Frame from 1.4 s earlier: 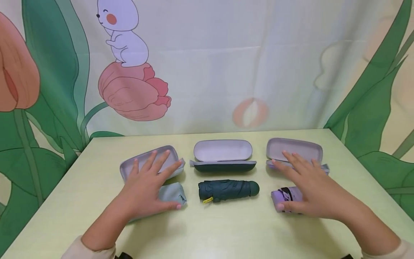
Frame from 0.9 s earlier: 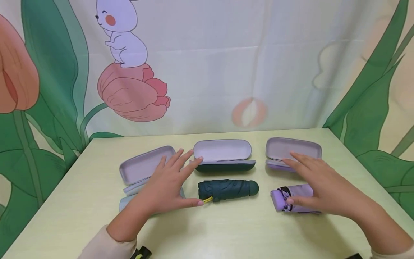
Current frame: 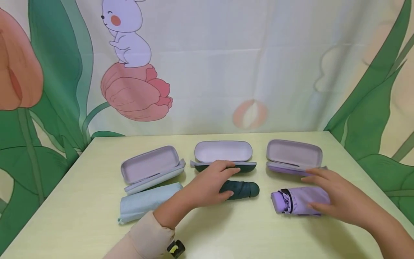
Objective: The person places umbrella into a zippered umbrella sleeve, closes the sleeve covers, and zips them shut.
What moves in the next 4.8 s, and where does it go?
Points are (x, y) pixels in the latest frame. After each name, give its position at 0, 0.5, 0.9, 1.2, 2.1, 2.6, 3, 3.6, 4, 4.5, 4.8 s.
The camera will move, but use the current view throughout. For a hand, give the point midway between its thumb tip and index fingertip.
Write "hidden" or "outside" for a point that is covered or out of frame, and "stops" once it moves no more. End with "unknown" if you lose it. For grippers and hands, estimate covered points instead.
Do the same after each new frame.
purple folded umbrella: (299, 201) (299, 201) (299, 201) (299, 201) (299, 201) (299, 201) (299, 202) (302, 193) (299, 178) (295, 174) (294, 175)
left hand: (228, 174) (246, 170) (258, 157) (260, 151) (258, 143) (257, 145) (259, 144) stops
right hand: (289, 186) (291, 194) (288, 194) (285, 194) (284, 195) (284, 194) (284, 194) (285, 187) (284, 174) (278, 169) (275, 168)

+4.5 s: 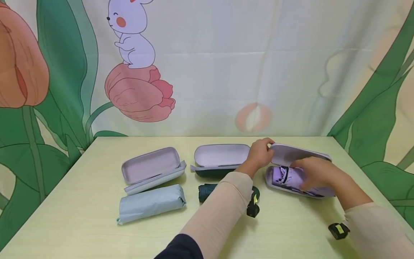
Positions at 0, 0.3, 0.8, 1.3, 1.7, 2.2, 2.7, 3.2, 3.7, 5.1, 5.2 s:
purple zippered umbrella case: (299, 170) (299, 170) (298, 170) (297, 170) (296, 171) (296, 171) (297, 173) (296, 179) (295, 181) (295, 184) (296, 185)
left hand: (260, 145) (260, 145) (260, 145) (260, 146) (260, 147) (261, 146) (261, 148) (261, 157) (263, 164) (262, 173) (262, 174)
right hand: (280, 173) (276, 173) (277, 172) (291, 173) (290, 174) (296, 174) (306, 163) (304, 175) (299, 184) (292, 180) (292, 180)

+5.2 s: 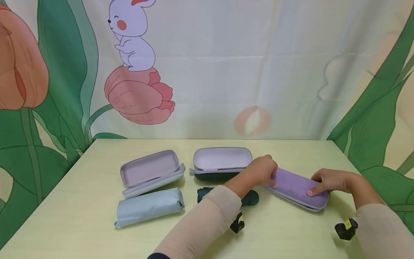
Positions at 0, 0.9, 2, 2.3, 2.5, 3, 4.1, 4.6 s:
purple zippered umbrella case: (296, 189) (297, 189) (285, 172) (283, 171) (281, 171) (279, 176) (281, 166) (281, 165)
left hand: (262, 177) (261, 173) (262, 158) (260, 157) (260, 158) (260, 157) (257, 164) (256, 163)
right hand: (292, 183) (293, 184) (278, 178) (275, 179) (272, 179) (269, 180) (281, 174) (277, 175)

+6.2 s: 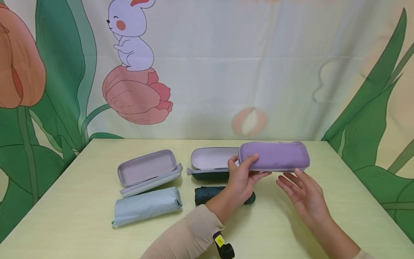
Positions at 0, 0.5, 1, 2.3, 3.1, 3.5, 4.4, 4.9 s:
purple zippered umbrella case: (274, 157) (286, 161) (293, 165) (288, 172) (297, 167) (297, 166) (300, 164) (283, 165)
left hand: (240, 152) (254, 163) (253, 154) (258, 160) (252, 170) (253, 174) (260, 176) (235, 161)
right hand: (280, 163) (278, 158) (288, 156) (283, 162) (290, 158) (291, 159) (293, 158) (289, 159)

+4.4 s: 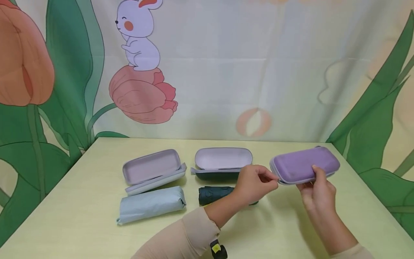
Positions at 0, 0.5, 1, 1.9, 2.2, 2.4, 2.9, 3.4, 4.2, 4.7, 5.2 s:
purple zippered umbrella case: (305, 165) (288, 166) (276, 179) (276, 173) (276, 171) (277, 169) (278, 167) (279, 165) (276, 166) (279, 173) (287, 168)
left hand: (264, 177) (239, 161) (234, 151) (238, 155) (242, 160) (245, 163) (250, 170) (253, 176) (245, 167) (244, 167) (243, 170)
right hand: (298, 159) (293, 160) (275, 180) (273, 175) (272, 174) (273, 172) (274, 170) (275, 168) (288, 160) (273, 167) (280, 163)

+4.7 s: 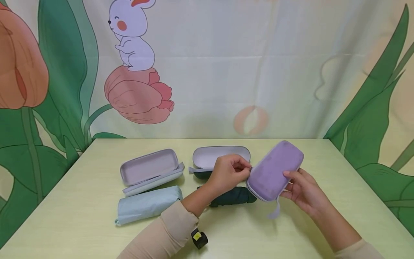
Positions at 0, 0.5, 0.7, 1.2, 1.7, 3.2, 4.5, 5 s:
purple zippered umbrella case: (276, 170) (284, 166) (287, 165) (289, 163) (290, 165) (290, 169) (303, 166) (301, 168)
left hand: (241, 165) (240, 168) (242, 170) (251, 179) (259, 180) (250, 176) (229, 186) (212, 181)
right hand: (270, 165) (277, 160) (280, 159) (282, 158) (280, 160) (300, 158) (308, 154) (306, 158)

